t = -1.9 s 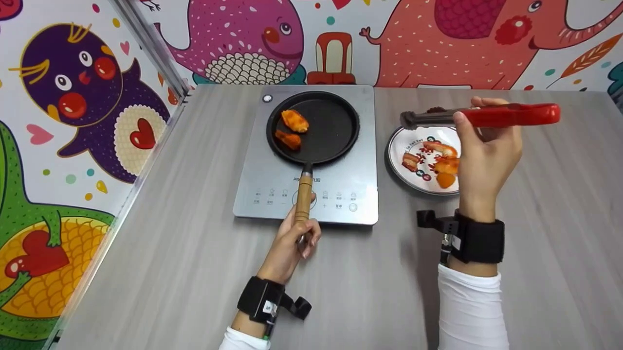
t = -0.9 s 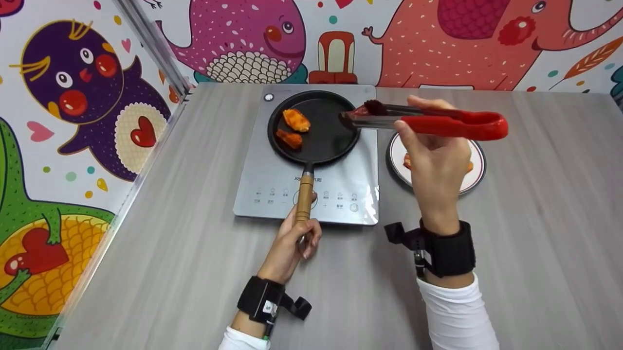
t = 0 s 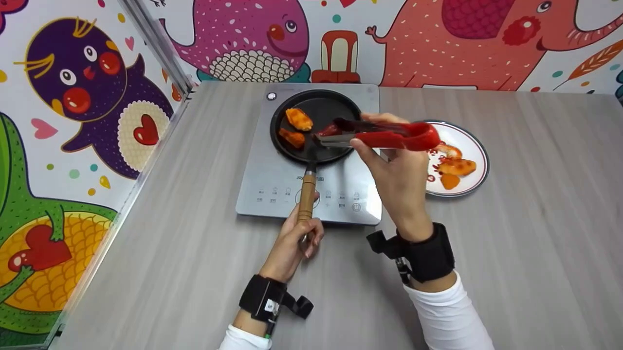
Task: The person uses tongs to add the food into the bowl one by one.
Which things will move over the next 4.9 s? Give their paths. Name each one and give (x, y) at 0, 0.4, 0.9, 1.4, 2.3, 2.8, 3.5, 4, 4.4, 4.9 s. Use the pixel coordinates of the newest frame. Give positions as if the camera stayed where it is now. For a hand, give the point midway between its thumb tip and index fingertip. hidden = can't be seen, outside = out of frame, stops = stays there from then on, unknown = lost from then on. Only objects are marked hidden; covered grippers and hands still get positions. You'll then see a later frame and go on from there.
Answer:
red-handled metal tongs: (377, 136) (370, 138) (369, 137) (364, 139) (360, 142) (370, 137) (401, 131) (452, 122) (467, 123) (477, 126)
dark red drumstick: (328, 131) (325, 138) (323, 140) (321, 141) stops
right hand: (360, 135) (353, 137) (352, 138) (348, 140) (344, 141) (354, 137) (384, 129) (434, 119) (452, 118) (465, 122)

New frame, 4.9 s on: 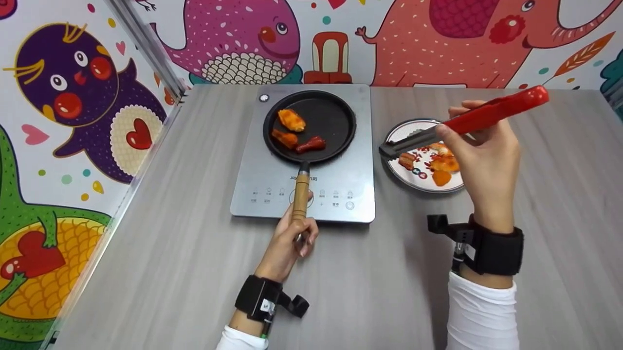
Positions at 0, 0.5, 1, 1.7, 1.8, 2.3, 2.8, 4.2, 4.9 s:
red-handled metal tongs: (464, 122) (459, 125) (469, 124) (470, 126) (472, 126) (472, 125) (471, 124) (483, 119) (473, 123)
right hand: (452, 119) (450, 121) (459, 121) (461, 121) (463, 121) (464, 121) (461, 122) (467, 116) (461, 122)

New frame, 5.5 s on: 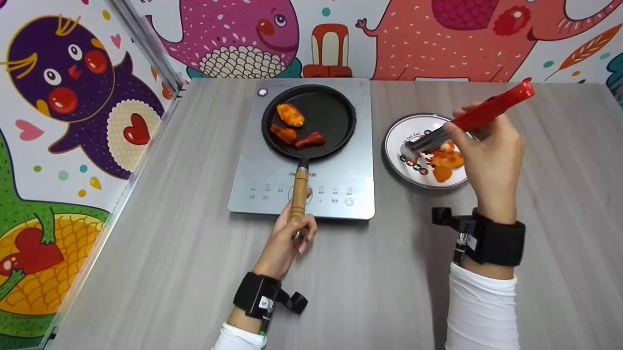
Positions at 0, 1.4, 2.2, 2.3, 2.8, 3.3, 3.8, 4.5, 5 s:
red-handled metal tongs: (467, 121) (476, 115) (463, 112) (461, 112) (435, 116) (408, 122) (393, 125) (396, 124) (422, 119)
striped pork belly piece: (412, 157) (408, 141) (401, 115) (399, 114) (361, 114) (336, 122) (330, 128) stops
right hand: (456, 120) (464, 111) (446, 108) (443, 108) (414, 112) (388, 121) (376, 125) (381, 123) (406, 114)

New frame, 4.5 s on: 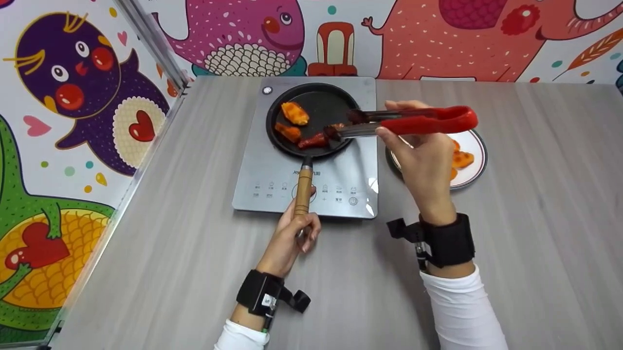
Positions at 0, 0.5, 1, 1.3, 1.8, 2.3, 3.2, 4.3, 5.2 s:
red-handled metal tongs: (402, 123) (429, 118) (493, 112) (500, 114) (499, 120) (506, 124) (513, 124) (511, 122) (522, 119)
orange grilled chicken wing: (462, 159) (462, 159) (462, 159) (462, 159) (462, 159) (462, 159) (462, 159) (451, 166) (452, 161)
right hand: (387, 122) (412, 113) (474, 105) (484, 107) (486, 115) (497, 118) (506, 119) (502, 116) (508, 114)

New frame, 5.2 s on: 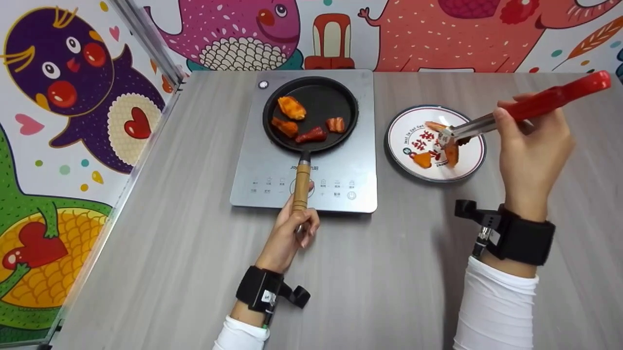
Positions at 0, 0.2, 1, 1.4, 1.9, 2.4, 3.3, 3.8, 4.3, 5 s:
red-handled metal tongs: (522, 109) (526, 107) (527, 103) (516, 96) (467, 87) (422, 84) (393, 86) (398, 85) (398, 83) (419, 94)
orange grilled chicken wing: (451, 153) (448, 149) (441, 133) (427, 120) (374, 106) (342, 100) (310, 114) stops
right hand: (507, 104) (510, 101) (511, 94) (493, 87) (444, 83) (405, 78) (387, 81) (394, 80) (396, 78) (409, 86)

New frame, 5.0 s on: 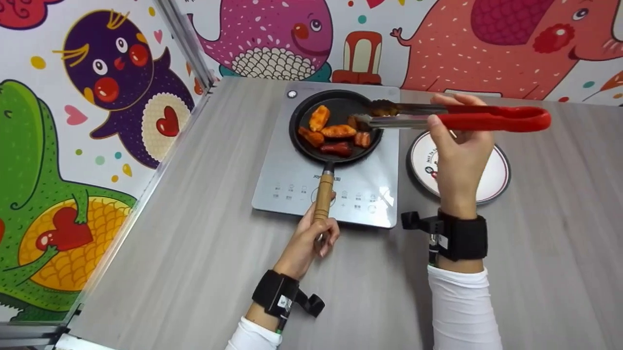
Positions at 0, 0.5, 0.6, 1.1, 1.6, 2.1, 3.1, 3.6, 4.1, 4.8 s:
red-handled metal tongs: (453, 117) (509, 124) (516, 126) (518, 133) (516, 144) (523, 142) (521, 142) (530, 138) (532, 133) (525, 126)
small orange drumstick: (448, 180) (448, 180) (448, 180) (448, 180) (448, 180) (448, 180) (450, 183) (451, 169) (450, 143) (442, 117)
right hand: (443, 109) (496, 114) (503, 116) (505, 126) (505, 137) (514, 136) (509, 136) (515, 132) (514, 124) (505, 117)

